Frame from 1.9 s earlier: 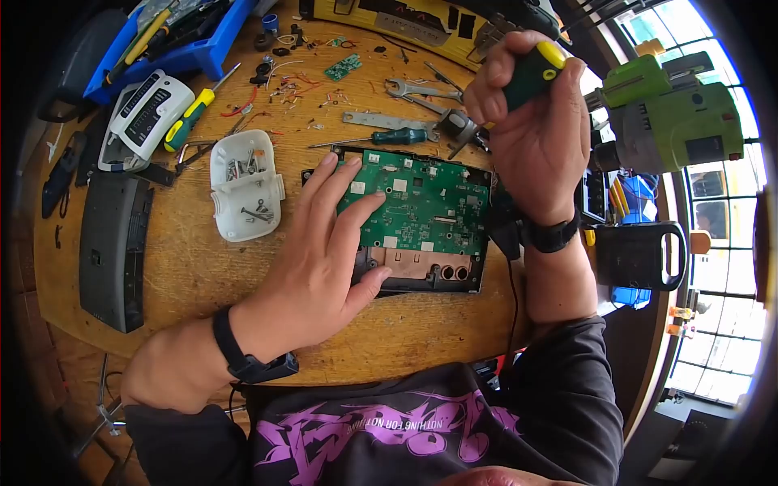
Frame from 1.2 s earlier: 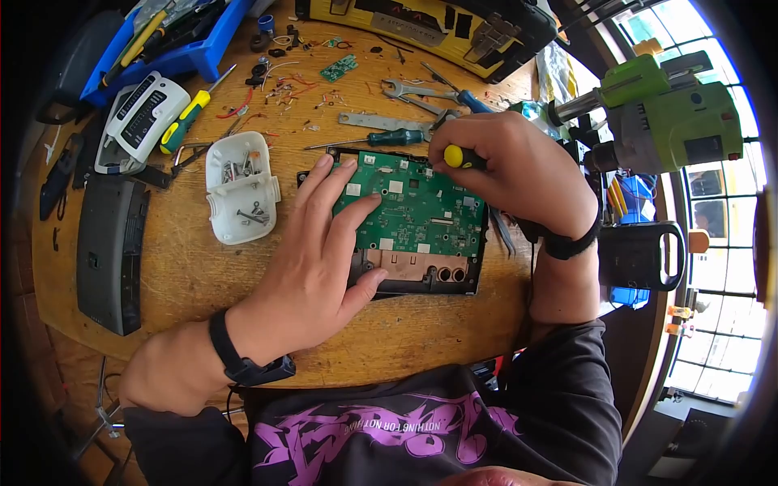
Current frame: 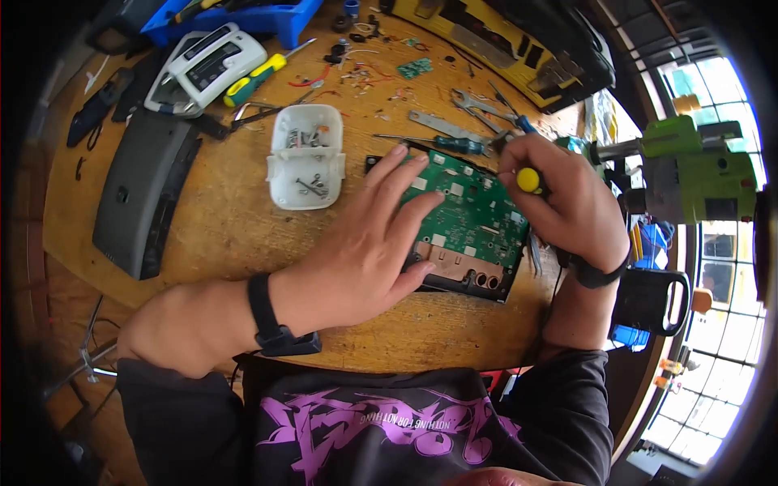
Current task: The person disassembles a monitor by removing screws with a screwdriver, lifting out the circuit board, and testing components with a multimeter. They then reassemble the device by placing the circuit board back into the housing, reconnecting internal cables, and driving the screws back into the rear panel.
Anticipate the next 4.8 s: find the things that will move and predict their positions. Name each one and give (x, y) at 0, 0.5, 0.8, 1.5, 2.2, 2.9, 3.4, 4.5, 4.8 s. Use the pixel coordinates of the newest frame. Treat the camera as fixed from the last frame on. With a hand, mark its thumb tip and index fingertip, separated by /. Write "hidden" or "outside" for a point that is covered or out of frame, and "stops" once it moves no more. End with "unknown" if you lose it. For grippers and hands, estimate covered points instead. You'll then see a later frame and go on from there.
green and yellow large screwdriver: (529, 181) (359, 184) (312, 166) (556, 225) (543, 248) (544, 246) (562, 245) stops
large green circuit board: (462, 209) (462, 209) (462, 209) (462, 209) (464, 212) (465, 212) (475, 212) (470, 196) (447, 193)
left hand: (421, 265)/(440, 196) (417, 270)/(423, 205) (420, 266)/(424, 197) (424, 262)/(436, 195) (413, 235)/(446, 169) (418, 238)/(450, 165) (441, 244)/(443, 159) (397, 175)/(391, 145) (400, 163)/(383, 148)
right hand: (516, 190)/(512, 167) (369, 196)/(351, 168) (325, 180)/(307, 154) (531, 220)/(549, 197) (514, 266)/(546, 205) (517, 263)/(549, 201) (526, 266)/(565, 194) (539, 240)/(544, 198) (543, 227)/(535, 220)

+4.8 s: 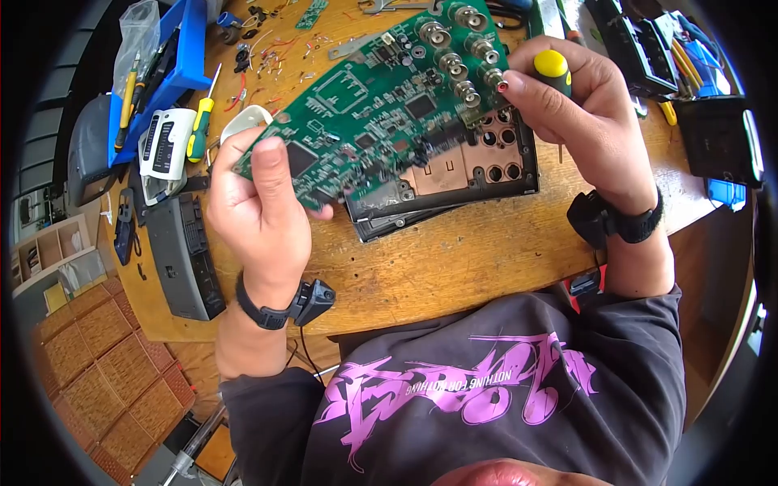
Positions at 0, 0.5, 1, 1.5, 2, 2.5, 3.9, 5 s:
green and yellow large screwdriver: (554, 87) (547, 87) (552, 86) (561, 90) (555, 90) (564, 95) (603, 71) (591, 62)
large green circuit board: (377, 109) (380, 123) (383, 122) (394, 123) (389, 126) (371, 108) (372, 84) (427, 148)
left hand: (264, 136)/(273, 122) (261, 130)/(275, 100) (266, 138)/(277, 99) (273, 137)/(284, 103) (274, 140)/(285, 103) (275, 138)/(267, 95) (283, 133)/(251, 86) (363, 160)/(331, 103)
right hand: (507, 79)/(498, 76) (501, 80)/(493, 87) (505, 81)/(500, 89) (514, 90)/(510, 101) (507, 89)/(503, 99) (542, 45)/(504, 61) (621, 7)/(594, 17) (582, 5)/(564, 19)

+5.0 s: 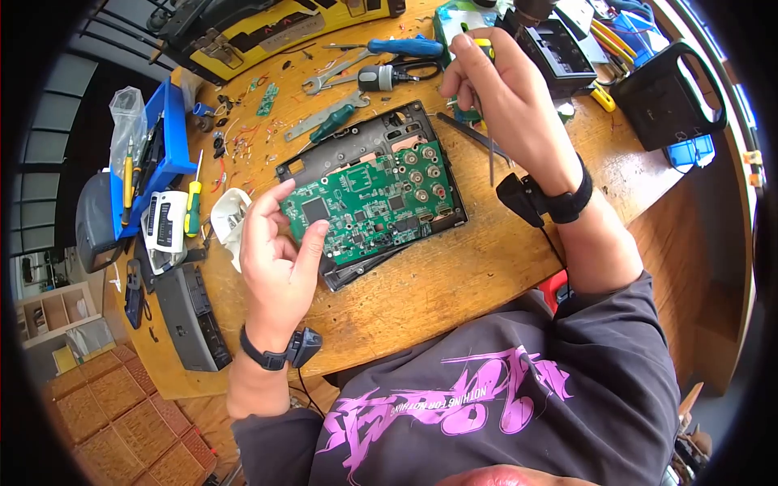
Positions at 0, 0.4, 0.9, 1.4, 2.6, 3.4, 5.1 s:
green and yellow large screwdriver: (485, 91) (456, 99) (442, 110) (436, 115) (449, 138) stops
left hand: (317, 225)/(287, 183) (319, 222)/(292, 186) (318, 221)/(294, 185) (317, 219)/(298, 184) (301, 223)/(274, 191) (302, 224)/(271, 192) (289, 219)/(263, 188)
right hand: (458, 43)/(454, 59) (419, 88)/(437, 64) (416, 111)/(425, 66) (427, 113)/(438, 70) (584, 21)/(607, 4) outside unknown

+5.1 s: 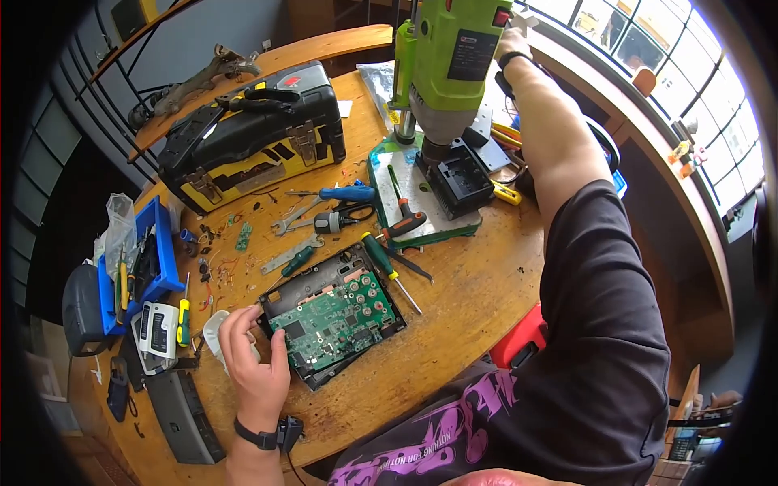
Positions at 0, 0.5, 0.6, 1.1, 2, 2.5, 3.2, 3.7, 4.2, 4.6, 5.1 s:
large green circuit board: (331, 321) (331, 321) (331, 321) (331, 321) (339, 316) (310, 286) stops
black housing with copper lining: (323, 293) (323, 293) (323, 293) (323, 293) (329, 288) (302, 255) stops
gray digital multimeter: hidden hidden hidden hidden (429, 209) (405, 292) (364, 360) (370, 357) (351, 375) stops
right hand: (490, 44)/(511, 35) outside unknown

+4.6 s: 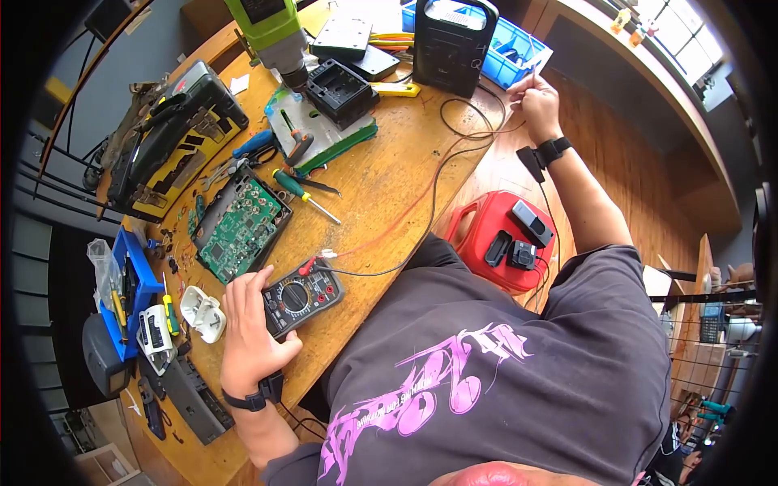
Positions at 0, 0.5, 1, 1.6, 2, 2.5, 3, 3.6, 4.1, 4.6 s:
red test probe with lead: hidden (613, 70) (648, 125) (545, 67) (494, 94) (503, 102) (459, 105) (205, 288) (198, 156) (235, 202)
black test probe with lead: hidden hidden hidden hidden hidden (493, 95) (420, 103) (209, 281) (187, 275) (204, 271)
left hand: (287, 332)/(269, 270) (287, 335)/(270, 275) (284, 343)/(269, 294) (284, 343)/(269, 293) (284, 343)/(269, 290) (285, 343)/(270, 288) (285, 344)/(270, 288) (231, 287)/(203, 268) (202, 299)/(199, 298) (202, 300)/(201, 283)
right hand: (527, 94)/(517, 89) (613, 57)/(616, 48) (653, 121)/(653, 118) (545, 75)/(539, 76) (495, 97)/(496, 89) (517, 114)/(517, 111) (472, 115)/(477, 103) (228, 291)/(221, 269) (225, 162)/(202, 159) (253, 204)/(237, 200)

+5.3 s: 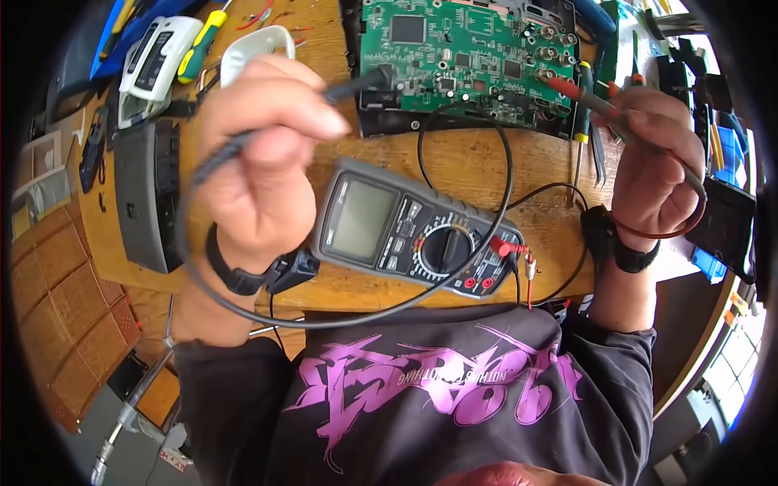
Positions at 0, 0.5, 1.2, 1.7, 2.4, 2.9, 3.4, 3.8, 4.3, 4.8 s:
gray digital multimeter: (416, 233) (413, 229) (417, 246) stops
red test probe with lead: (602, 107) (498, 276) (484, 304) (484, 299) (505, 297) (591, 219) (611, 143) (609, 128) (576, 122) (572, 107)
black test probe with lead: (326, 97) hidden hidden hidden (182, 154) (242, 141) (272, 108) (357, 115) (378, 105) (381, 88)
left hand: (275, 146)/(321, 105) (109, 167)/(193, 139) (199, 115)/(257, 120) (199, 130)/(257, 118) (183, 159)/(240, 138) (281, 172)/(234, 149) (320, 125)/(268, 98) (363, 124)/(343, 130) (379, 117)/(370, 111) (383, 98)/(378, 91)
right hand: (668, 175)/(625, 103) (482, 293)/(471, 229) (450, 303)/(466, 261) (461, 307)/(433, 244) (450, 288)/(443, 236) (591, 242)/(555, 181) (704, 191)/(591, 115) (603, 128)/(585, 94) (559, 117)/(543, 90) (563, 112)/(553, 76)

